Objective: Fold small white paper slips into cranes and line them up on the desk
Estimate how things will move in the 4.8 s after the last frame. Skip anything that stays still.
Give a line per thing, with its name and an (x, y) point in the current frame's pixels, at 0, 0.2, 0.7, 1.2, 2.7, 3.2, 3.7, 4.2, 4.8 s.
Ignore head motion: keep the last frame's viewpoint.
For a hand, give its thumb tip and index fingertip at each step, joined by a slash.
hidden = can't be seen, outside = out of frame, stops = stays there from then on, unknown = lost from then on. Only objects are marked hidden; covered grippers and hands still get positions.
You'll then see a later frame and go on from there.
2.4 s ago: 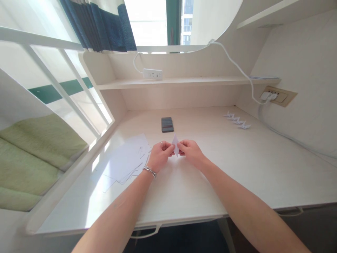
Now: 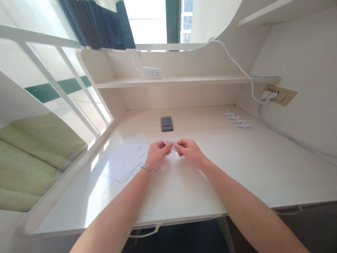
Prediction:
left hand: (173, 143)/(170, 148) (171, 141)/(168, 147) (170, 139)/(170, 146) (172, 143)/(170, 141) (175, 145)/(172, 140) (175, 145)/(173, 140) (176, 146)/(174, 144) stops
right hand: (175, 146)/(177, 149) (175, 146)/(176, 148) (176, 144)/(177, 145) (175, 146)/(176, 147) (176, 144)/(174, 140) (177, 145)/(174, 141) (176, 146)/(175, 144) (175, 147)/(175, 146) (176, 148)/(174, 147)

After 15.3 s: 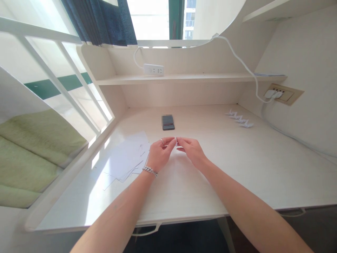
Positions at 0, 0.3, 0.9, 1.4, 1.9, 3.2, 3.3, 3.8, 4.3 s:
folded white paper slip: (176, 142) (177, 143) (176, 147) stops
left hand: (175, 142)/(175, 140) (174, 144)/(173, 139) (177, 147)/(176, 145) (175, 147)/(175, 145) (176, 147)/(173, 144) (176, 146)/(172, 144) stops
right hand: (177, 138)/(173, 141) (178, 142)/(177, 141) (177, 147)/(175, 145) (178, 147)/(177, 144) (177, 146)/(175, 145) (178, 146)/(175, 147) stops

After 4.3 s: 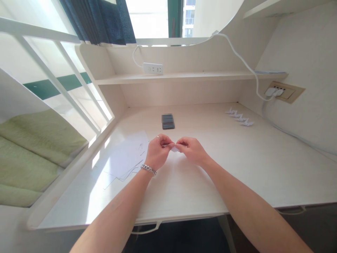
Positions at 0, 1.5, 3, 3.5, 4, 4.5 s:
folded white paper slip: (175, 148) (174, 149) (175, 142) (174, 141) (174, 144) (176, 147)
right hand: (177, 145)/(177, 148) (176, 147)/(176, 151) (178, 142)/(177, 139) (177, 143)/(176, 139) (177, 145)/(176, 143) (176, 146)/(176, 145)

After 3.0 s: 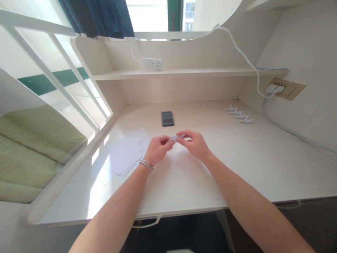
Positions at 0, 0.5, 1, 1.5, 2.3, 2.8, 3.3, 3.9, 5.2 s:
folded white paper slip: (175, 139) (174, 138) (174, 141) (176, 144) stops
left hand: (174, 142)/(173, 145) (175, 140)/(173, 136) (177, 142)/(175, 140) stops

